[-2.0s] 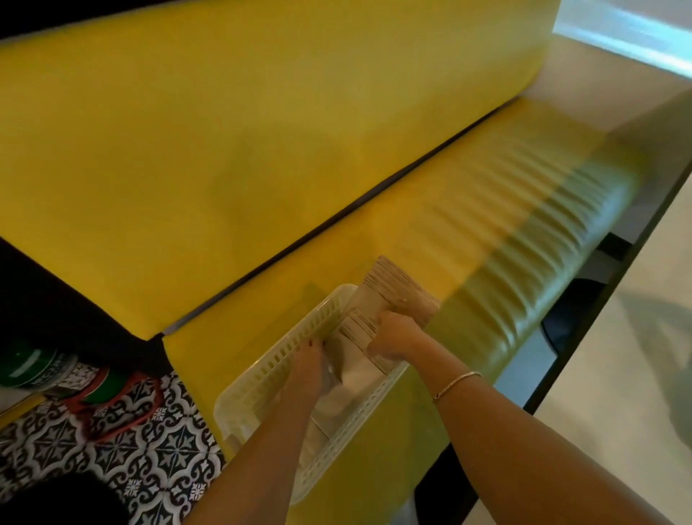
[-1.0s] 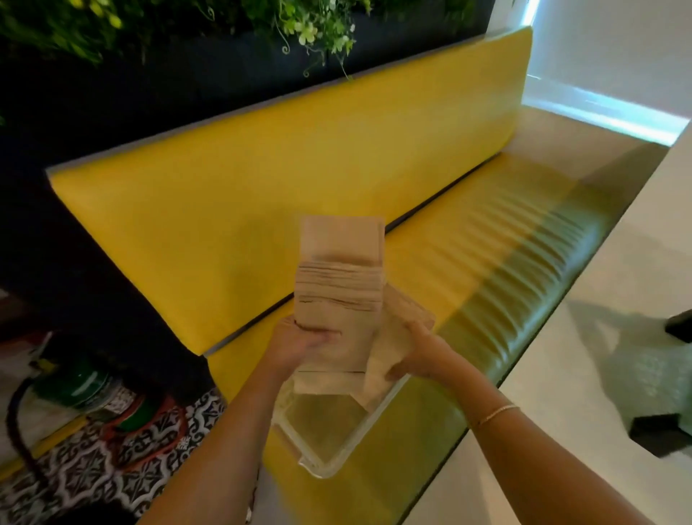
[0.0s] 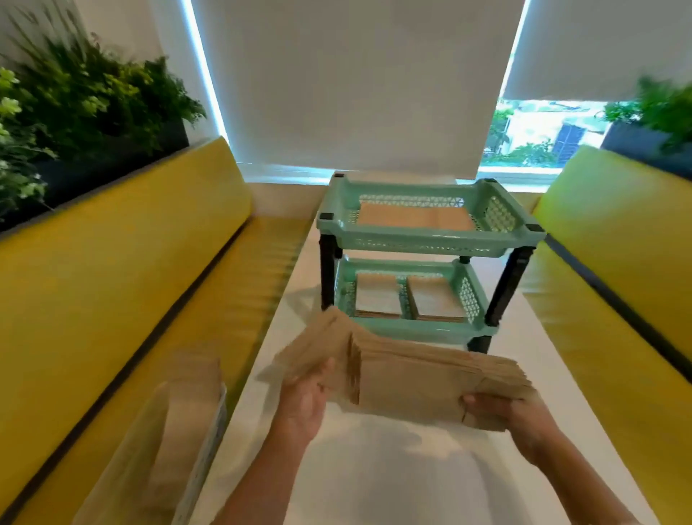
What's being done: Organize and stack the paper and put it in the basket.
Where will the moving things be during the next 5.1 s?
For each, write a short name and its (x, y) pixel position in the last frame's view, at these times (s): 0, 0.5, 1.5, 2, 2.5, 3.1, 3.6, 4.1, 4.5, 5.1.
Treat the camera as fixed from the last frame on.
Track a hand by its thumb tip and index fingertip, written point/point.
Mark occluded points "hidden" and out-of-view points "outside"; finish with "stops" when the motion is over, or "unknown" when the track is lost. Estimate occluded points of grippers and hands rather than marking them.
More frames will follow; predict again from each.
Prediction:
stack of brown paper bags: (416, 373) (445, 370) (436, 397) (412, 393) (431, 447) (435, 445) (446, 423) (448, 421) (443, 442) (456, 425)
left hand: (342, 363)/(334, 340) (398, 357)/(404, 349) (403, 397)/(383, 378) (385, 386)/(358, 363) (396, 443)/(359, 392) (389, 447)/(377, 415) (445, 452)/(417, 414) (397, 416)/(388, 394) (406, 443)/(388, 406) (412, 429)/(409, 401)
right hand: (460, 405)/(467, 370) (485, 413)/(479, 380) (461, 404)/(480, 379) (465, 389)/(458, 374) (487, 461)/(491, 446) (488, 456)/(496, 420) (453, 466)/(451, 450) (488, 445)/(494, 415) (478, 460)/(492, 440) (494, 417)/(526, 370)

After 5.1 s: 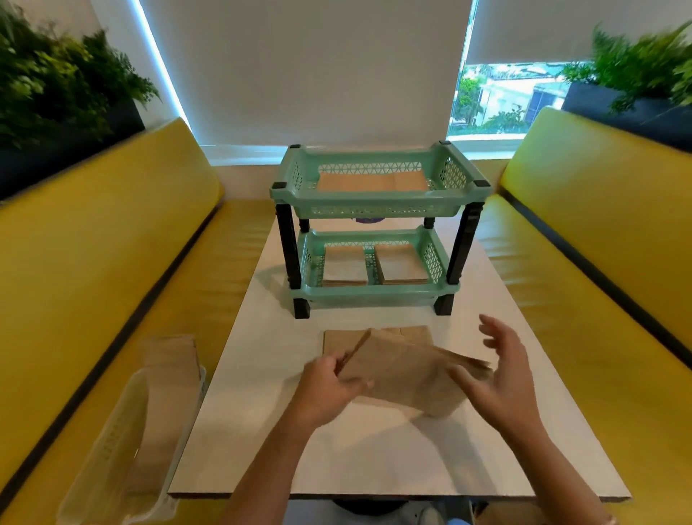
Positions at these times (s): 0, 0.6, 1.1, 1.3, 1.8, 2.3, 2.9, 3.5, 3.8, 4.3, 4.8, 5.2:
stack of brown paper bags: (411, 371) (415, 151) (370, 173) (370, 176) stops
stack of brown paper bags: (362, 337) (362, 337) (362, 337) (362, 337) (362, 337) (362, 337) (362, 337) (382, 358) (388, 339) (394, 331) (393, 343) (401, 321)
left hand: (373, 380)/(369, 356) (365, 193)/(352, 168) (325, 158)/(315, 156) unknown
right hand: (446, 360)/(473, 316) (468, 107)/(466, 91) (413, 161)/(416, 167) (411, 168)/(417, 171) (409, 181)/(415, 181) (407, 182)/(413, 182) (415, 304)/(423, 291) (411, 374)/(426, 364) (427, 366)/(428, 349) (414, 365)/(429, 328) (429, 346)/(429, 317) (419, 359)/(411, 341)

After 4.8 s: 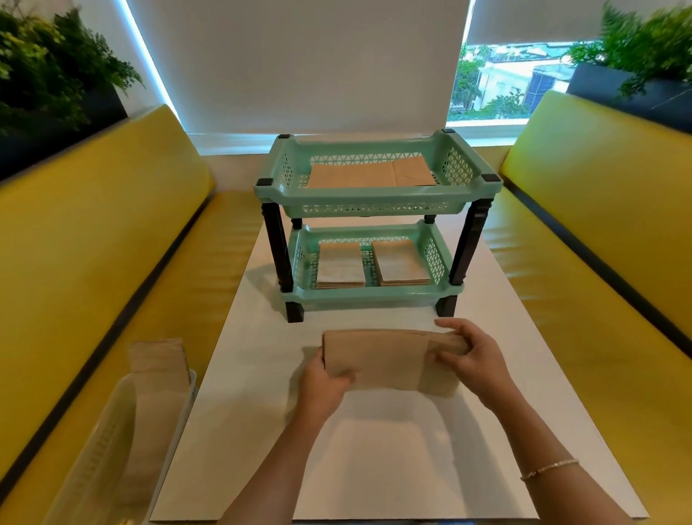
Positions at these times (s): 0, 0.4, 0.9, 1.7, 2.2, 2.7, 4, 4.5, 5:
stack of brown paper bags: (394, 359) (402, 337) (398, 342) (395, 345) (390, 343) (402, 318) (369, 177) (369, 181) (370, 172)
left hand: (359, 371)/(339, 345) (393, 322)/(377, 305) (407, 364)/(371, 329) (360, 340)/(341, 320) (370, 363)/(339, 328) (362, 331)/(360, 307) (328, 163)/(316, 165) (342, 161)/(319, 164) (79, 248)/(76, 255)
right hand: (432, 356)/(432, 325) (421, 369)/(412, 350) (399, 362)/(415, 332) (437, 356)/(437, 332) (421, 363)/(427, 337) (445, 320)/(439, 307) (421, 141)/(426, 149) (413, 150)/(420, 147) (147, 254)/(146, 245)

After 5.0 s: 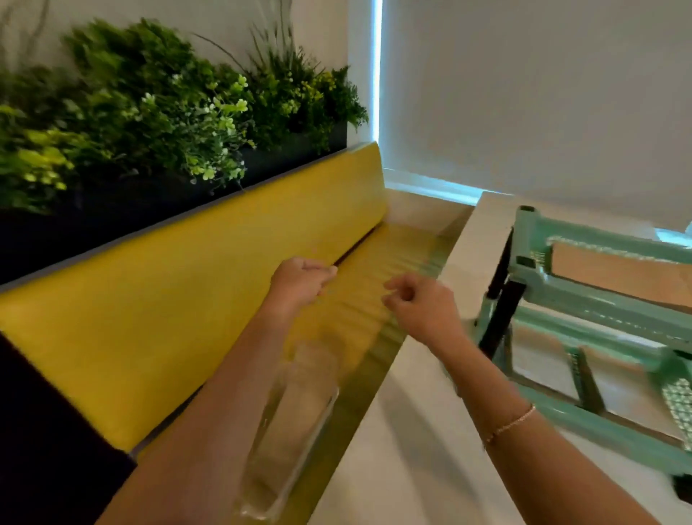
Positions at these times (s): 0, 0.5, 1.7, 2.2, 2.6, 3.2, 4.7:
stack of brown paper bags: (297, 417) (290, 405) (292, 410) (262, 314) (359, 365) outside outside
left hand: (338, 268)/(331, 272) (280, 418)/(258, 403) (292, 410)/(284, 391) (268, 314)/(251, 306) (344, 341)/(332, 339) outside outside/(559, 493)
right hand: (387, 292)/(384, 282) (336, 353)/(341, 344) (329, 368)/(319, 368) (310, 351)/(343, 335) (403, 435)/(400, 399) outside outside

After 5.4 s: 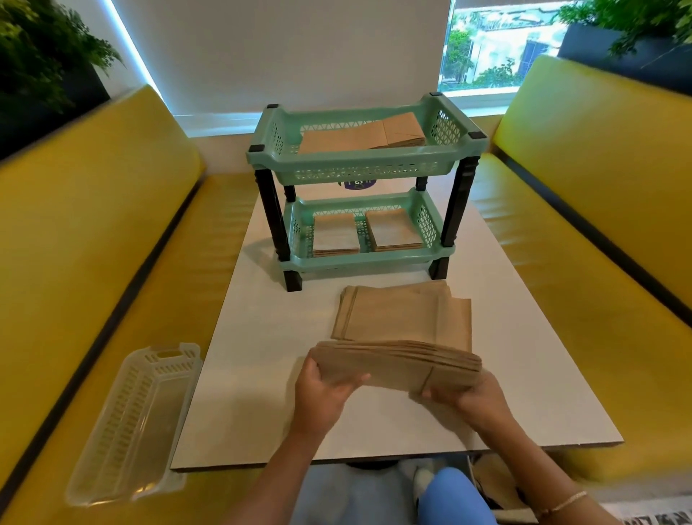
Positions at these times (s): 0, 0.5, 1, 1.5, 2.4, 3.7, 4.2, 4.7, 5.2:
stack of brown paper bags: (398, 366) (400, 339) (385, 330) (397, 308) (380, 335) (368, 292) (360, 38) (356, 125) (356, 129)
left hand: (368, 379)/(343, 351) (364, 356)/(347, 349) (351, 330)/(335, 315) (383, 329)/(360, 307) (341, 337)/(320, 316) (372, 256)/(368, 238) (296, 47)/(297, 41) (304, 130)/(295, 128) (314, 131)/(304, 135)
right hand: (421, 389)/(429, 367) (425, 345)/(433, 321) (432, 359)/(426, 338) (382, 336)/(387, 315) (417, 347)/(421, 325) (388, 237)/(368, 227) (409, 39)/(413, 35) (398, 111)/(405, 111) (404, 115)/(411, 116)

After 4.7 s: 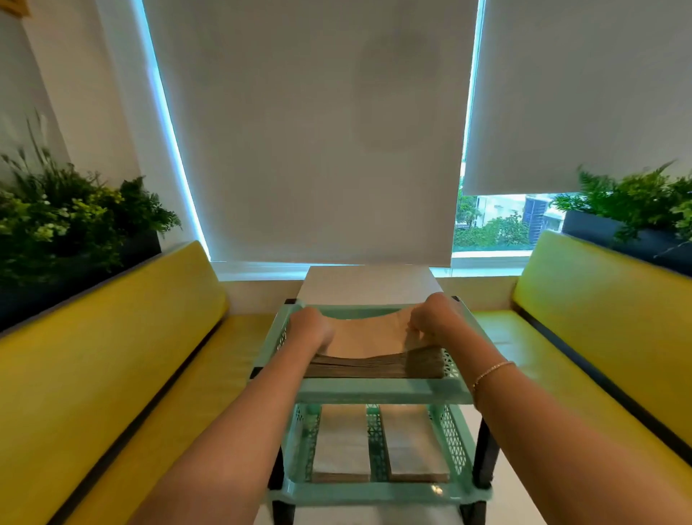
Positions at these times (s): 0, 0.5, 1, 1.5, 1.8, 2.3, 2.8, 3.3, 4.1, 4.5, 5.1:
left hand: (316, 334)/(308, 327) (327, 336)/(317, 336) (408, 508)/(394, 493) outside outside outside outside outside outside outside outside
right hand: (415, 321)/(422, 324) (421, 324)/(429, 323) outside/(465, 502) outside outside outside outside outside outside outside outside

